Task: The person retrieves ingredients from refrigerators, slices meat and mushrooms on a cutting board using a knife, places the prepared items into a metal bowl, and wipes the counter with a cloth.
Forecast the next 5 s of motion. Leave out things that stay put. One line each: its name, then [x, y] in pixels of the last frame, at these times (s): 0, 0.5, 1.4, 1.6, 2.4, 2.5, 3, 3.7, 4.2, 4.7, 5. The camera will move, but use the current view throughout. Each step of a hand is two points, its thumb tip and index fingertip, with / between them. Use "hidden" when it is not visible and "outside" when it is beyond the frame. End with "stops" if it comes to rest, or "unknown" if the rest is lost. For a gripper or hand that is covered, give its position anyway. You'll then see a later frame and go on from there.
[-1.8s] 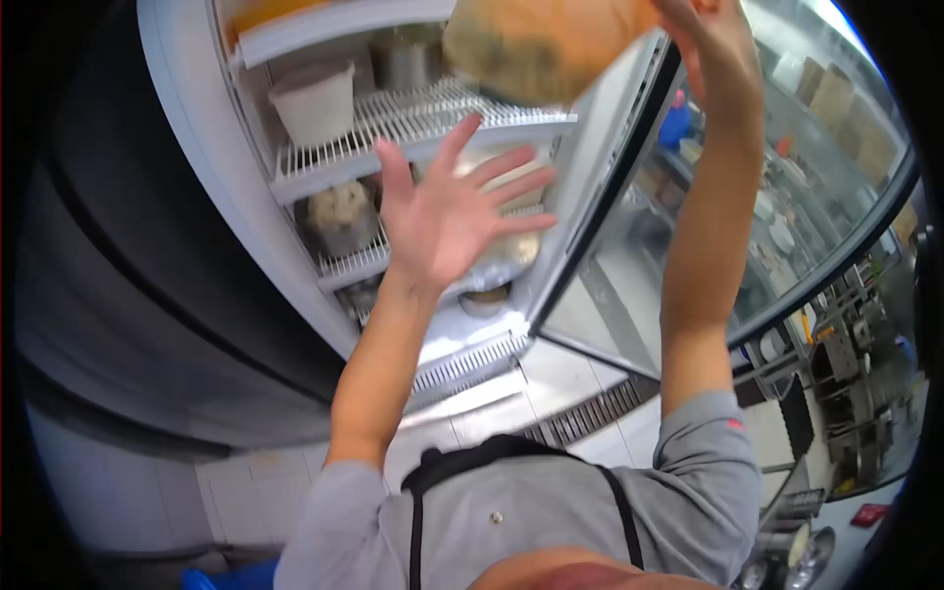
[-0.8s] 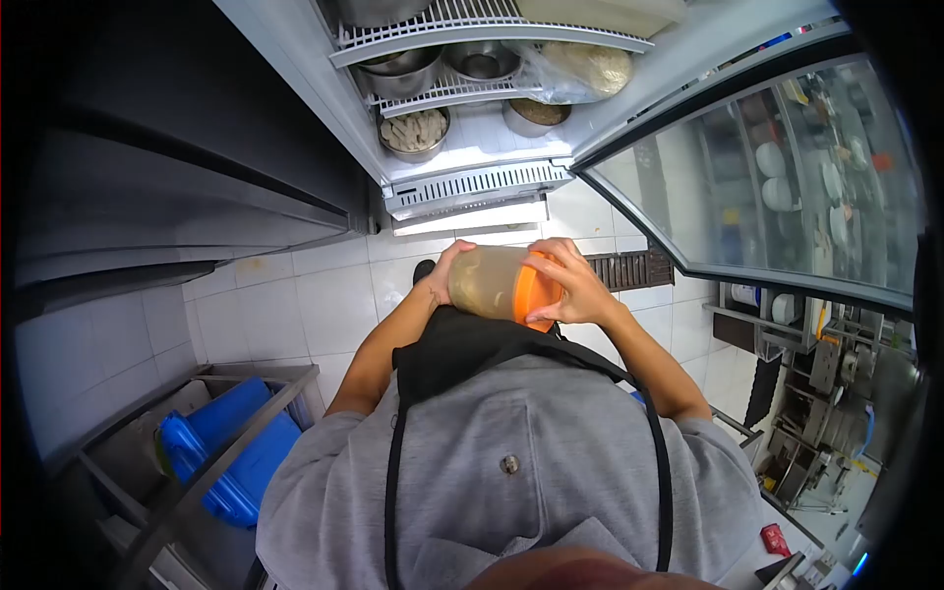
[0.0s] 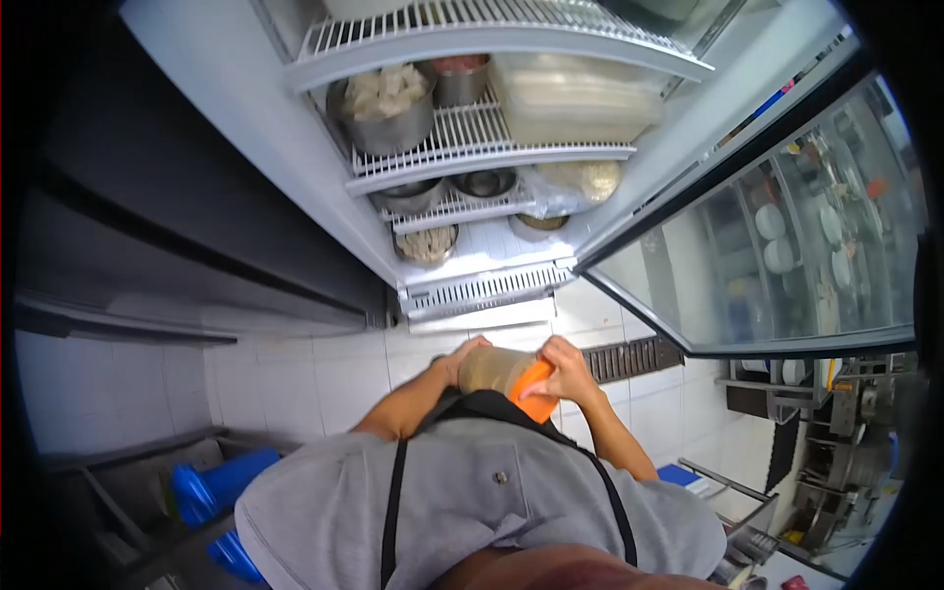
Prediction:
translucent plastic tub: [491, 372] [505, 351] [466, 332] [461, 308] [477, 288] [474, 271] [471, 250] [467, 271] [471, 290] [469, 321] [468, 342]
orange lid: [535, 389] [543, 390] hidden hidden hidden hidden hidden hidden [501, 10] [482, 231] [474, 337]
handful of yellow vegetable strips: hidden hidden hidden hidden [487, 281] [484, 264] [492, 181] stops
left hand: [490, 340]/[503, 355] [498, 313]/[519, 329] [417, 302]/[459, 299] [406, 295]/[446, 281] [434, 279]/[462, 270] [430, 267]/[458, 256] [424, 259]/[447, 242] [421, 281]/[443, 268] [424, 294]/[453, 276] unknown
right hand: [521, 396]/[544, 364] [516, 384]/[534, 361] outside [547, 27]/outside [488, 301]/[479, 288] [482, 274]/[471, 254] [496, 152]/[490, 157] [499, 151]/[490, 154] [528, 84]/[530, 73] unknown

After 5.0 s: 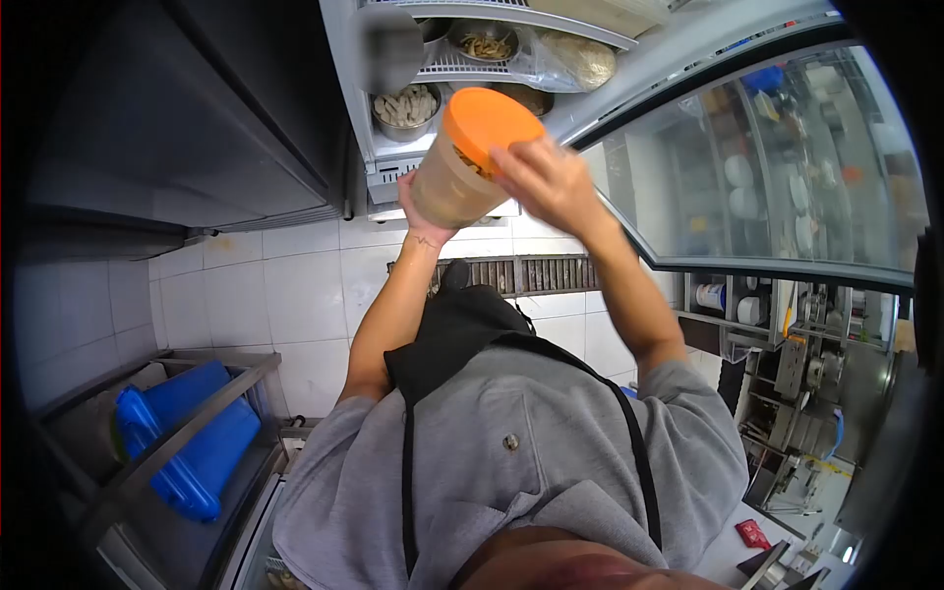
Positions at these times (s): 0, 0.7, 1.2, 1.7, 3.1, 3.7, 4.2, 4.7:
translucent plastic tub: [460, 177] [495, 137] [385, 299] [389, 287] [444, 264] [625, 124] hidden hidden
orange lid: [494, 130] [476, 215] [472, 236] [485, 290] [471, 238] [635, 86] hidden hidden
left hand: [414, 172]/[449, 158] [437, 125]/[476, 119] [363, 282]/[384, 268] [383, 273]/[394, 266] [422, 233]/[447, 227] [557, 116]/[560, 56] unknown
right hand: [518, 159]/[509, 140] [515, 86]/[506, 96] [523, 269]/[522, 266] [485, 287]/[497, 294] [484, 265]/[482, 240] [689, 140]/[709, 110] unknown

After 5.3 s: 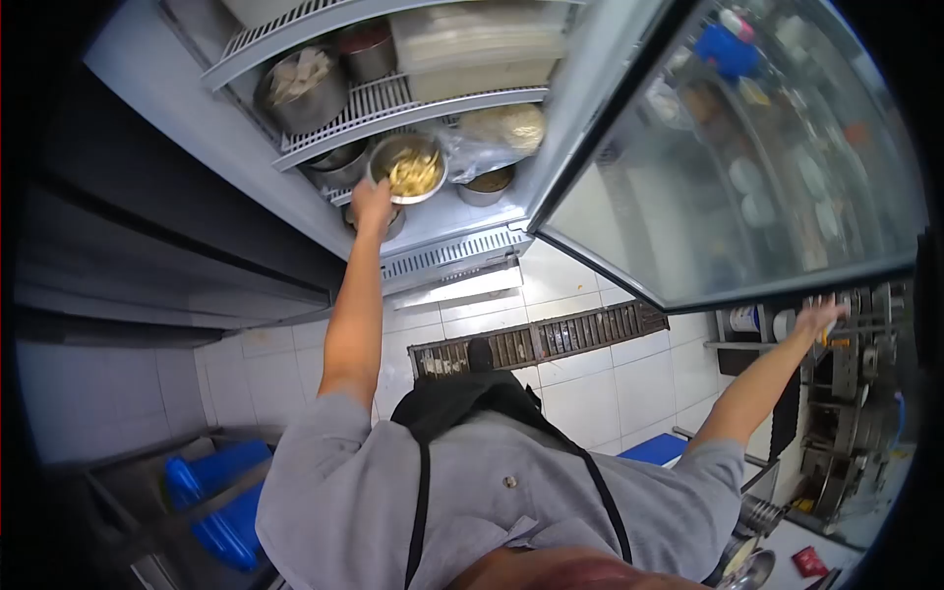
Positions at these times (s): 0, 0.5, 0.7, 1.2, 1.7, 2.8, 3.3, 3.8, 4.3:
handful of yellow vegetable strips: [413, 174] [566, 446] [643, 486] [702, 366] [743, 282] [785, 148] stops
small steel bowl: [407, 167] [580, 451] [656, 491] [712, 364] [752, 282] [785, 148] stops
glass refrigerator door: [730, 177] [746, 210] [781, 251] [678, 198] stops
left hand: [385, 179]/[383, 177] [543, 426]/[541, 422] [629, 464]/[626, 463] [679, 358]/[679, 355] [727, 285]/[726, 283] [783, 146]/[779, 150] [751, 93]/[750, 96] [737, 85]/[736, 88] [748, 93]/[747, 96]
right hand: [848, 312]/[832, 289] [827, 339]/[819, 327] [775, 425]/[778, 421] [725, 495]/[728, 494] [721, 496]/[722, 495] [813, 191]/[813, 190] [805, 138]/[805, 143] stops

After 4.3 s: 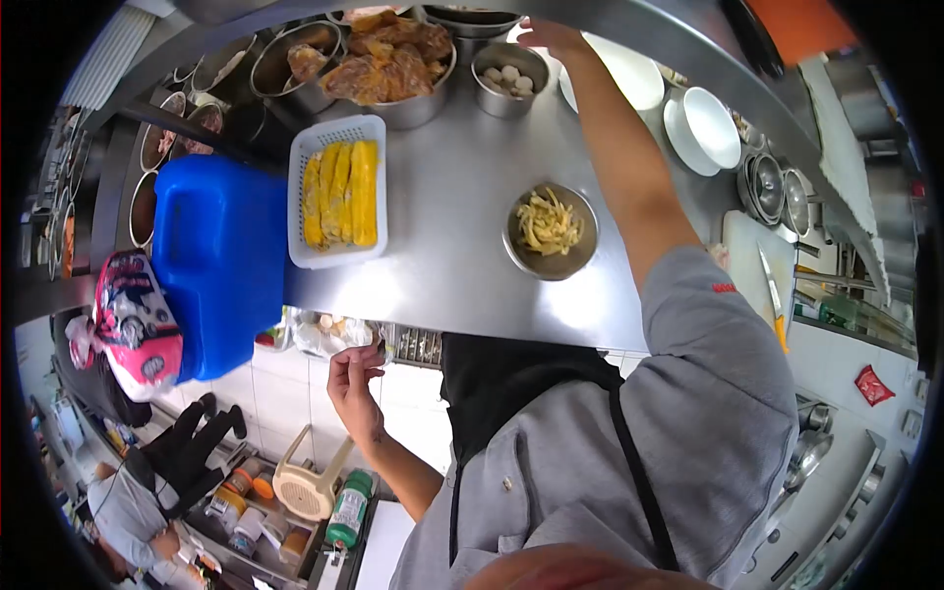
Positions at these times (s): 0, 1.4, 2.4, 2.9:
left hand: [354, 353]/[362, 352] [583, 584]/[583, 580] outside outside
right hand: [526, 4]/[530, 10] [634, 339]/[633, 328] [570, 579]/[569, 573] outside

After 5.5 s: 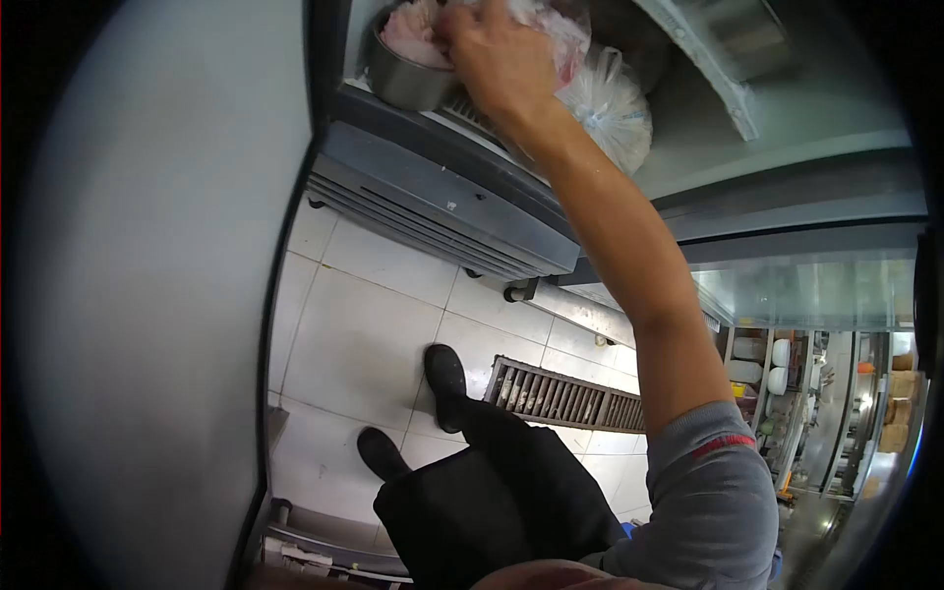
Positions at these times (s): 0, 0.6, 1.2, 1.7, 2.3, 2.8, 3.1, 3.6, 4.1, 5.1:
plastic bag of raw meat: [543, 37] [740, 442] [791, 483] [791, 494] outside outside outside stops
left hand: outside [583, 546]/[519, 510] [823, 499]/[828, 470] [811, 518]/[819, 492] outside outside outside outside outside outside
right hand: [468, 37]/[469, 21] [822, 413]/[825, 379] [802, 518]/[801, 484] [793, 501]/[789, 498] outside outside outside outside outside outside

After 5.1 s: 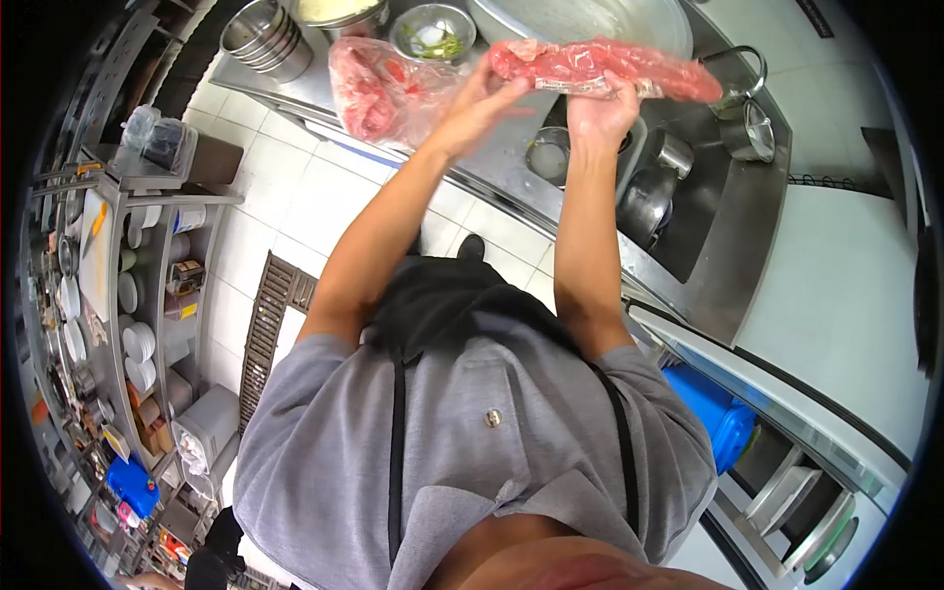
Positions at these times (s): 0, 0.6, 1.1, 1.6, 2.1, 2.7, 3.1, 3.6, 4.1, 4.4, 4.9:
long wrapped piece of raw meat: [605, 69] [492, 89] [441, 70] [432, 67] [282, 114] [139, 242] [113, 258] [59, 301] [87, 287] stops
knife with orange handle: [94, 233] [94, 233] [94, 233] [94, 233] [94, 233] [94, 233] [94, 233] [85, 238] [97, 216] [92, 272] [103, 272]
left hand: [523, 73]/[525, 58] [476, 43]/[476, 49] [444, 75]/[427, 51] [435, 75]/[411, 70] [262, 105]/[251, 84] [106, 238]/[111, 222] [102, 258]/[106, 253] [50, 320]/[51, 314] [88, 318]/[88, 322] [94, 298]/[86, 299] [97, 301]/[93, 301]
right hand: [609, 75]/[624, 49] [530, 120]/[545, 95] [440, 51]/[445, 50] [438, 67]/[444, 64] [275, 89]/[279, 84] [120, 237]/[127, 229] [101, 261]/[109, 260] [88, 240]/[83, 235] [94, 231]/[93, 223] [88, 283]/[88, 278] [100, 279]/[100, 275]

